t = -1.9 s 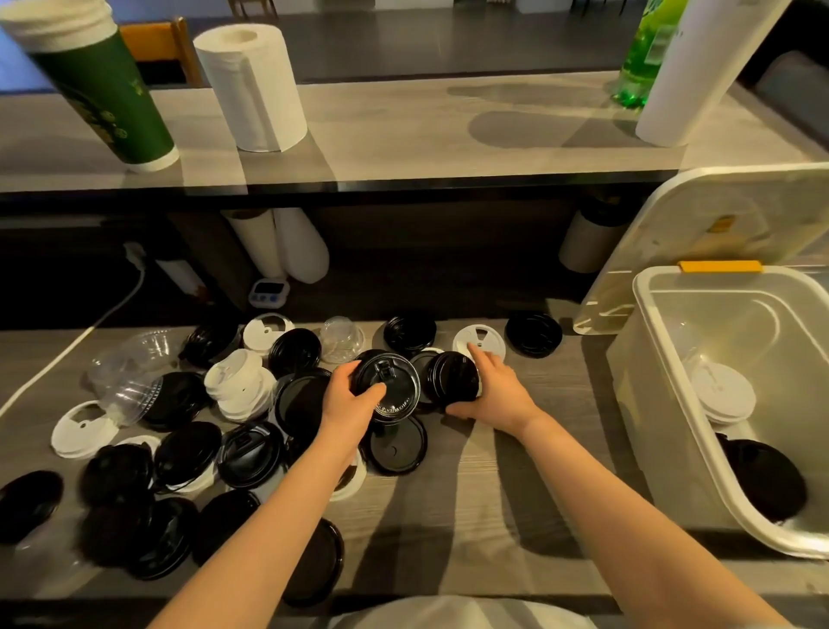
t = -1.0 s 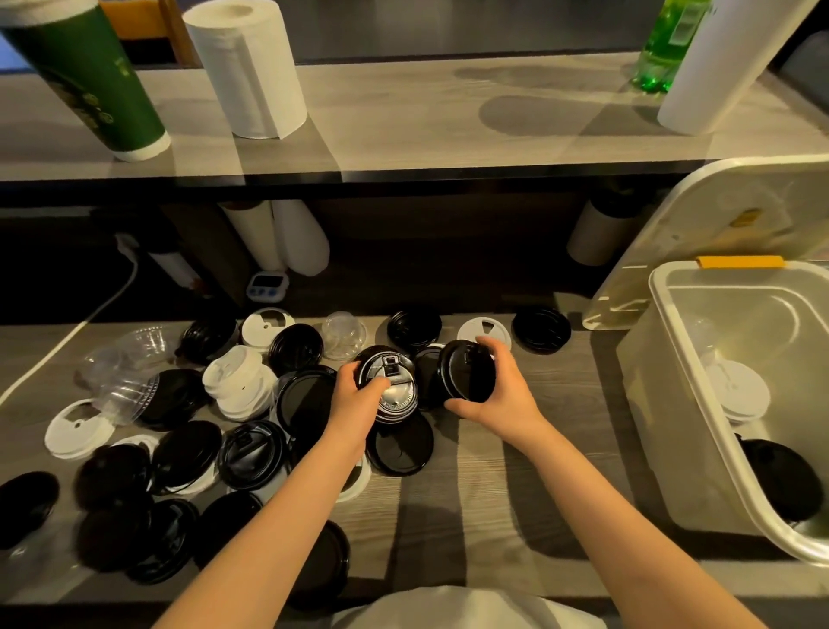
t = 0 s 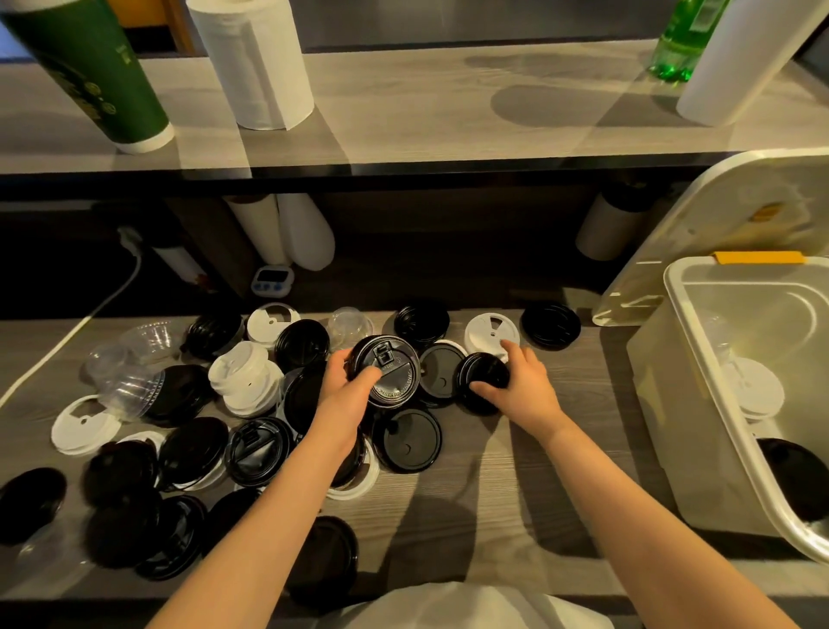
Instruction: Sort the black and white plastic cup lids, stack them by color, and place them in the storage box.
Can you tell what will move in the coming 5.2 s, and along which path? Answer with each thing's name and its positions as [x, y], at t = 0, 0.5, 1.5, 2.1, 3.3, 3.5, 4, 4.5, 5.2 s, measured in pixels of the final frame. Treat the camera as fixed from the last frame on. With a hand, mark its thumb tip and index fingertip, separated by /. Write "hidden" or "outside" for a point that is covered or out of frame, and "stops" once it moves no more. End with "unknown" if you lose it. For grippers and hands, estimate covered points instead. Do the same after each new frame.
stack of black flip-tab lids: [385, 372] [395, 372] [402, 387] [349, 372] [711, 365] [756, 365] [757, 361] [784, 363] [814, 370]
black cup lid: [481, 383] [488, 384] [411, 391] hidden hidden hidden hidden hidden hidden
flat black lid with stopper: [408, 438] [408, 438] [408, 438] [402, 433] outside [828, 448] [789, 481] stops
left hand: [380, 367]/[370, 345] [390, 369]/[375, 342] [394, 387]/[394, 356] [344, 376]/[326, 348] [689, 354]/[687, 331] [732, 354]/[727, 330] [741, 354]/[718, 329] [768, 357]/[743, 324] [816, 367]/[765, 318]
right hand: [472, 384]/[502, 340] [488, 379]/[493, 361] [421, 369]/[418, 344] [400, 470]/[408, 396] [817, 425]/outside outside/[823, 408] [794, 512]/[769, 435] [822, 370]/[797, 343] [824, 373]/[816, 352]

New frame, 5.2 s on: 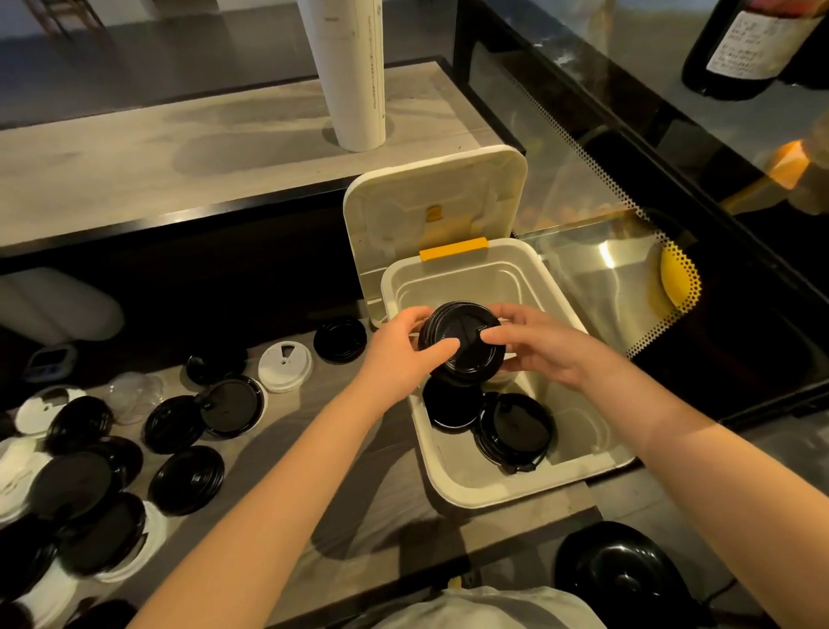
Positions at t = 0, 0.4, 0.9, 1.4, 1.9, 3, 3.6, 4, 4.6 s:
stack of black flip-tab lids: [461, 342] [454, 385] [450, 385] [447, 388] [444, 388] [432, 392] stops
flat black lid with stopper: [70, 486] [70, 486] [70, 486] [70, 486] [70, 486] [70, 486] [86, 478] [59, 476] [66, 516]
flat black lid with stopper: [233, 405] [233, 405] [233, 405] [233, 405] [233, 405] [233, 405] [217, 406] [105, 427] [69, 510]
left hand: [457, 340]/[435, 305] [419, 356]/[403, 317] [417, 360]/[407, 321] [420, 367]/[410, 325] [419, 379]/[411, 330] [141, 472]/[134, 432] [98, 502]/[65, 439] [77, 496]/[22, 438] [17, 511]/[47, 476]
right hand: [477, 342]/[472, 325] [460, 379]/[464, 363] [455, 375]/[446, 351] [447, 373]/[441, 354] [448, 410]/[442, 366] [244, 433]/[250, 397] [210, 433]/[209, 370] [60, 478]/[102, 391] [48, 573]/[39, 462]

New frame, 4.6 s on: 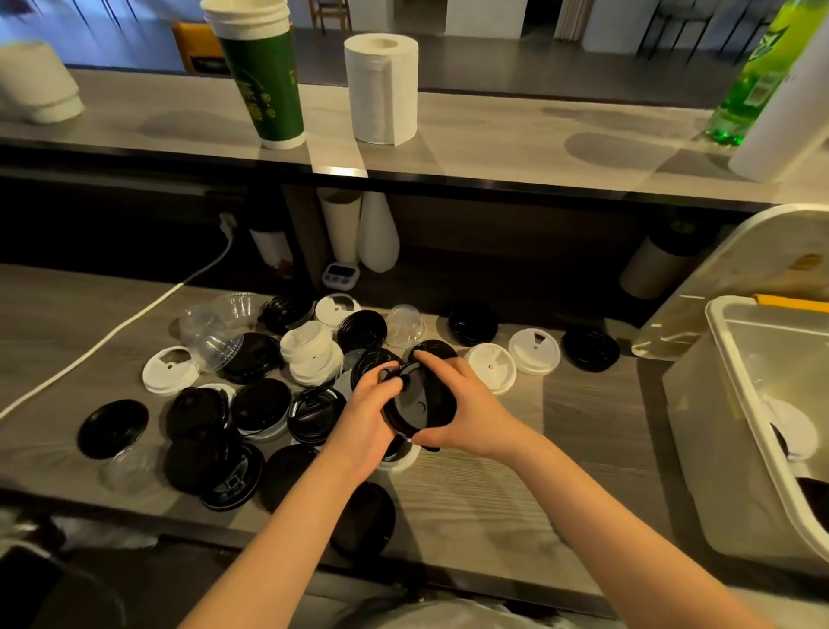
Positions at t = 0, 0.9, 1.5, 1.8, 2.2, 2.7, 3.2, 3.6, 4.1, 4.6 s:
flat black lid with stopper: [411, 399] [291, 413] [367, 382] [500, 368] [687, 386] [735, 387] [719, 386] [813, 386] outside [817, 520]
flat black lid with stopper: [418, 397] [291, 406] [369, 375] [508, 363] [706, 381] [765, 383] [753, 382] outside outside outside
ribbed black cup lid: [376, 366] [372, 376] [446, 359] [611, 364] outside [777, 435] [752, 438] [771, 442] stops
left hand: [399, 379]/[410, 363] [288, 408]/[271, 391] [354, 377]/[347, 354] [491, 359]/[494, 335] [686, 368]/[684, 346] [736, 368]/[744, 350] [723, 369]/[724, 351] [818, 373]/outside [820, 454]/[784, 435] [785, 468]/[743, 450]
right hand: [409, 438]/[414, 349] [366, 412]/[365, 344] [428, 389]/[450, 327] [576, 391]/[622, 320] [825, 443]/outside [769, 465]/[769, 410] [737, 466]/[734, 414] outside outside outside/[803, 467]

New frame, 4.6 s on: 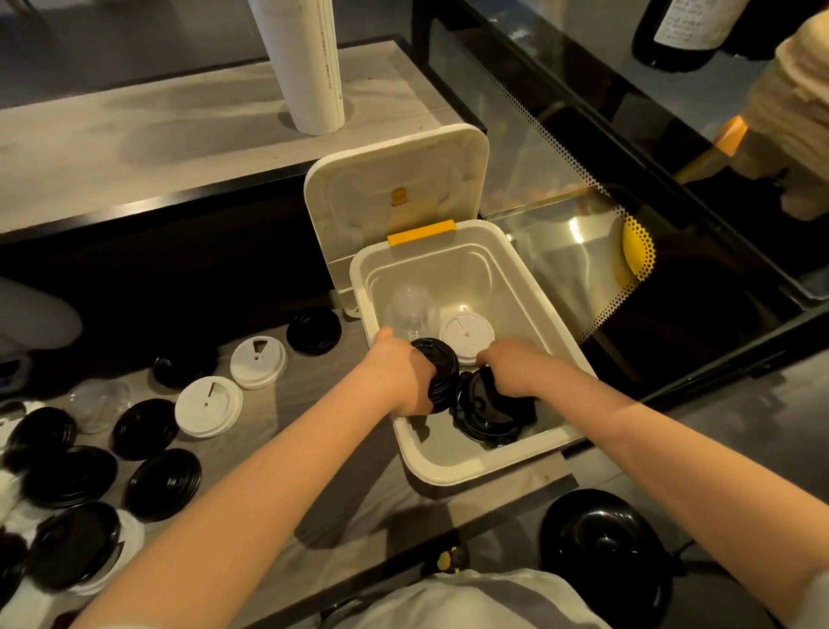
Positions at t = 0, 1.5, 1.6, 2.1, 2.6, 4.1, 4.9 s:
white cup lid: [209, 406] [209, 406] [209, 406] [205, 403] [204, 413] [93, 419] [97, 451]
white lid with sip opening: [258, 362] [258, 362] [258, 362] [253, 364] [251, 362] [203, 407] [102, 441]
left hand: [434, 391]/[413, 386] [111, 465]/[109, 419] [134, 455]/[131, 409] [212, 422]/[191, 378] [204, 409]/[181, 387] [81, 426]/[83, 411] [50, 432]/[90, 420]
right hand: [498, 377]/[479, 366] [216, 430]/[227, 395] [227, 412]/[238, 380] [253, 391]/[250, 335] [239, 390]/[252, 334] [198, 422]/[207, 360] [70, 479]/[86, 398]

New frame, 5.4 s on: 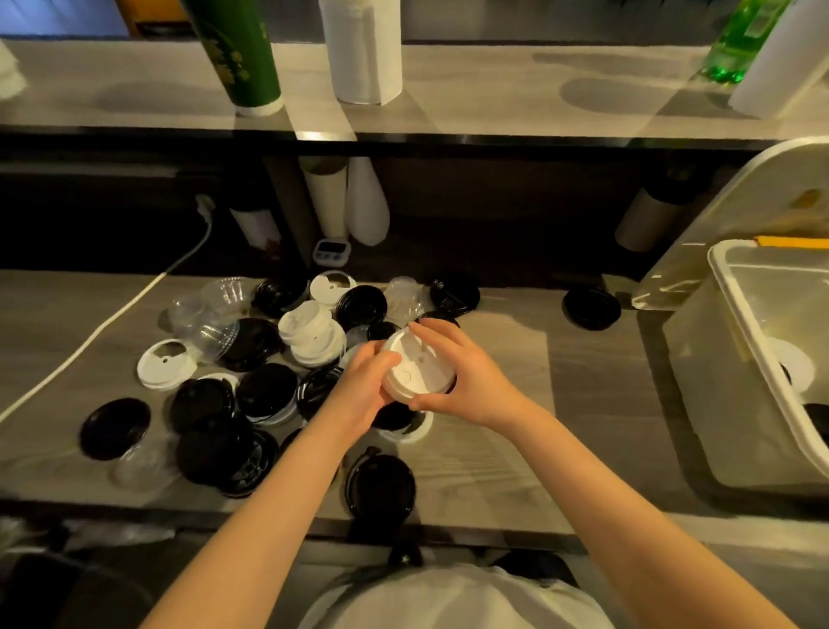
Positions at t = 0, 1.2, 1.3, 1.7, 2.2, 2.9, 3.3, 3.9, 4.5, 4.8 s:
white cup lid: [416, 367] [337, 395] [376, 381] [584, 341] [728, 314] [798, 316] [810, 323] outside outside [797, 352]
white lid with sip opening: [420, 362] [337, 391] [377, 377] [584, 337] [726, 311] [795, 312] [807, 319] outside outside [798, 348]
flat black lid with stopper: [380, 488] [432, 421] [466, 408] [707, 375] [790, 356] outside [821, 446] outside stops
left hand: [397, 355]/[405, 342] [322, 390]/[315, 372] [362, 374]/[356, 355] [561, 328]/[559, 314] [703, 302]/[692, 289] [769, 300]/[764, 280] [780, 309]/[781, 292] outside [817, 336]/[801, 309] [805, 365]/[774, 355]
right hand: [405, 404]/[410, 322] [403, 455]/[420, 389] [442, 436]/[459, 374] [698, 389]/[732, 336] [793, 374]/[818, 324] outside outside/[791, 396] outside outside/[816, 308] [828, 386]/[771, 317]

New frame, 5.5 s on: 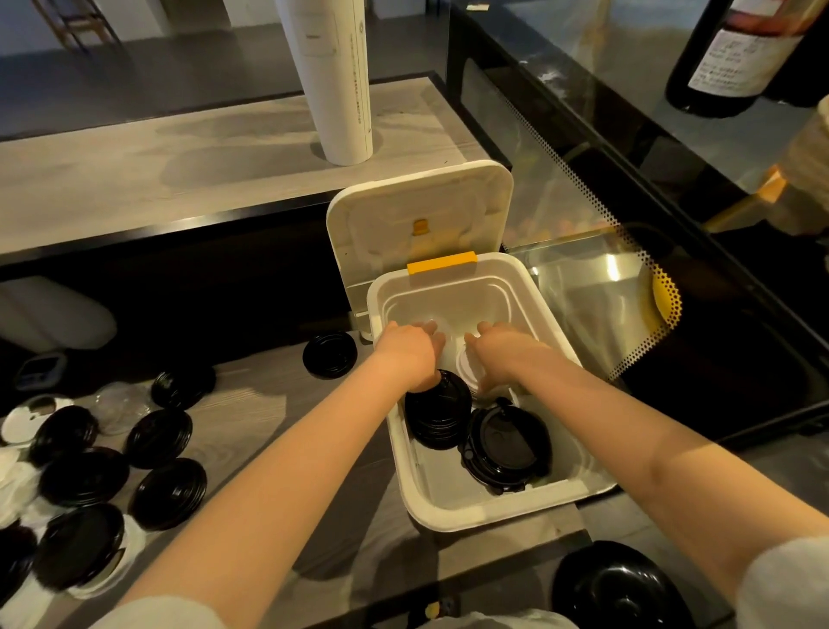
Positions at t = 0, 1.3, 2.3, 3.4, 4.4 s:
flat black cup lid: [79, 546] hidden [81, 540] [48, 522] [338, 374]
black flip-tab lid: [168, 493] [168, 493] [166, 494] [123, 488] [487, 377]
left hand: [439, 367]/[441, 330] [191, 422]/[189, 380] [78, 571]/[60, 507] [4, 526]/[8, 500] [314, 340]/[321, 316]
right hand: [480, 391]/[470, 337] [255, 429]/[258, 376] [147, 532]/[183, 468] [88, 542]/[136, 450] [454, 411]/[512, 351]

